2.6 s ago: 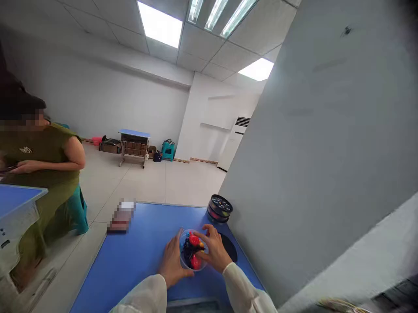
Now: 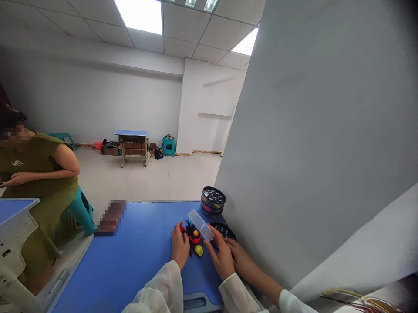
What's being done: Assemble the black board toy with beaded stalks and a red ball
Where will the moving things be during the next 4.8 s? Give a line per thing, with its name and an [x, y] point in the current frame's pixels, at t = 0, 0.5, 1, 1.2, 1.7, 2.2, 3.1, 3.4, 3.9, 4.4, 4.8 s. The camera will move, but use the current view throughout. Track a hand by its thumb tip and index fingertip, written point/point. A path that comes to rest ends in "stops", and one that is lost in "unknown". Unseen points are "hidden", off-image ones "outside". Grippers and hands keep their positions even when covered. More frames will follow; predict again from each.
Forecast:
clear round plastic container: [201, 225] [216, 210] [226, 219] [199, 205] [189, 211] stops
red half ball: [182, 230] [180, 230] [180, 230] [180, 230] [180, 230] [180, 230] [176, 235] [176, 236] [181, 238] [177, 236] [177, 236]
left hand: [184, 232]/[182, 219] [188, 201]/[189, 196] [197, 208]/[200, 211] [196, 218]/[201, 220] [190, 226]/[197, 230] [183, 215]/[191, 219] [175, 232]/[182, 220] [177, 235]/[183, 223] [179, 244]/[185, 222] [172, 248]/[175, 240] [170, 238]/[168, 239]
right hand: [205, 238]/[205, 223] [224, 225]/[224, 213] [238, 228]/[238, 218] [210, 207]/[208, 205] [196, 207]/[195, 212] [203, 217]/[199, 217] [194, 240]/[187, 235] [192, 236]/[186, 238] [197, 235]/[194, 235] [192, 262]/[189, 259] [184, 254]/[187, 252]

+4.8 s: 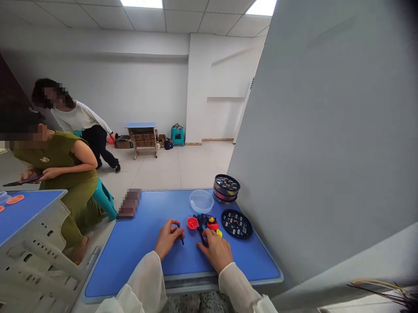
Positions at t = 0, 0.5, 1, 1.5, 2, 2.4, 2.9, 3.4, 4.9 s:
thin bent black stalk: hidden hidden hidden [230, 211] [236, 243] [238, 248] [237, 248] [236, 250] [218, 253]
short black rod: hidden hidden hidden [213, 242] [213, 242] [214, 240] [208, 248] [206, 249] [200, 258]
left hand: [185, 225]/[182, 226] [190, 222]/[187, 222] [190, 225]/[184, 225] [188, 232]/[185, 232] [203, 235]/[204, 237] [218, 239]/[221, 242] [214, 236]/[212, 241] [211, 238]/[210, 243] [206, 255]/[205, 265]
right hand: [199, 240]/[202, 238] [214, 234]/[211, 237] [199, 227]/[198, 229] [232, 209]/[230, 207] [237, 227]/[235, 225] [241, 229]/[237, 227] [239, 230]/[236, 228] [238, 233]/[233, 229] [208, 248]/[209, 256]

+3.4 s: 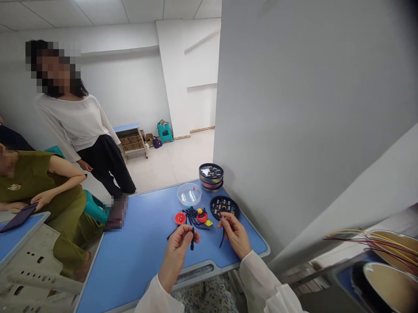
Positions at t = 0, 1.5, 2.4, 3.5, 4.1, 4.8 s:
thin bent black stalk: [223, 233] [204, 241] [214, 230] [216, 236] stops
short black rod: [193, 239] [189, 249] [155, 220] hidden [148, 222] [148, 222]
left hand: [194, 228]/[196, 233] [193, 246]/[195, 254] [159, 211]/[159, 212] [187, 214]/[190, 213] [161, 220]/[160, 217] [181, 217]/[185, 213]
right hand: [222, 217]/[219, 214] [193, 239]/[197, 245] [207, 221]/[203, 218] [208, 229]/[203, 222] [208, 230]/[203, 225] [208, 231]/[204, 226]

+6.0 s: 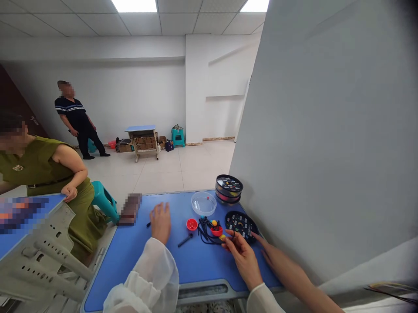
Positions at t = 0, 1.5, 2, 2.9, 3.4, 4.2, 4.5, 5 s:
thin bent black stalk: [232, 243] [274, 251] [262, 247] [230, 239] [207, 237] [205, 235] [204, 236] [198, 239]
short black rod: [185, 240] [185, 240] [185, 240] [186, 237] [183, 229] [180, 232] [181, 232] [185, 236]
short black rod: [150, 224] [250, 219] hidden hidden hidden hidden hidden hidden
left hand: [168, 213]/[170, 206] [241, 218]/[245, 219] [240, 220]/[243, 221] [182, 239]/[184, 237] [182, 224]/[180, 228] [187, 229]/[191, 228] [187, 229]/[191, 228] [189, 232]/[195, 231]
right hand: [225, 236]/[223, 228] [268, 245]/[261, 242] [256, 241]/[250, 234] [228, 238]/[218, 232] [202, 231]/[196, 228] [196, 228]/[193, 231] [196, 229]/[193, 233] [195, 234]/[196, 243]

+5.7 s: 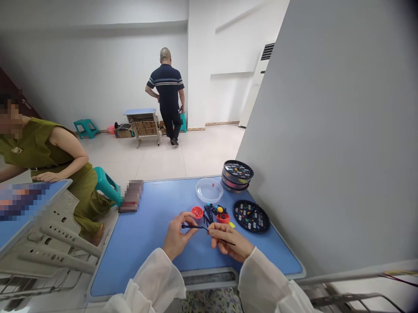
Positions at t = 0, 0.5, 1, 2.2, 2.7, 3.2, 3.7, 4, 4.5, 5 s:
thin bent black stalk: [214, 236] [214, 238] [220, 238] [220, 229] [221, 227] [221, 229] [219, 231] [223, 228] [214, 226] [210, 244]
short black rod: [189, 226] [191, 230] [196, 232] [191, 226] [191, 226] [192, 226] [194, 227] [193, 226] [196, 226] [198, 229]
left hand: [197, 226]/[195, 217] [200, 227]/[200, 229] [202, 230]/[203, 232] [198, 224]/[199, 224] [199, 224]/[199, 224] [199, 224]/[200, 227] [200, 225]/[200, 228] [199, 224]/[199, 227] [199, 224]/[199, 226] [200, 227]/[202, 229]
right hand: [208, 228]/[209, 231] [208, 233]/[207, 237] [210, 233]/[208, 238] [209, 226]/[207, 224] [211, 225]/[209, 226] [210, 225]/[208, 226] [208, 228]/[206, 229] [212, 227]/[211, 226] [212, 225]/[207, 222] [212, 227]/[204, 223]

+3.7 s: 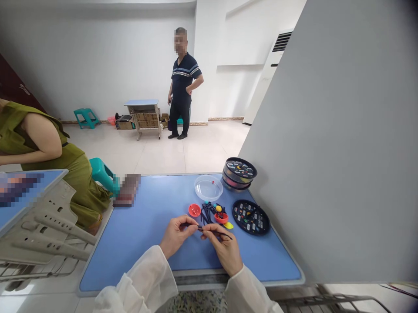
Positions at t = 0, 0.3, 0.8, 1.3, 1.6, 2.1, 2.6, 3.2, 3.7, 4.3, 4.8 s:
thin bent black stalk: [217, 232] [221, 229] [212, 226] [207, 245] [210, 224] [214, 221] [214, 223] [215, 222] [205, 226] [214, 220] [217, 223]
right hand: [205, 228]/[203, 229] [209, 227]/[208, 226] [210, 225]/[204, 222] [210, 228]/[202, 222] [208, 224]/[204, 221] [211, 221]/[209, 218] [208, 224]/[207, 221] [208, 223]/[206, 222] [203, 227]/[198, 214] [216, 218]/[214, 216] [212, 221]/[212, 221]

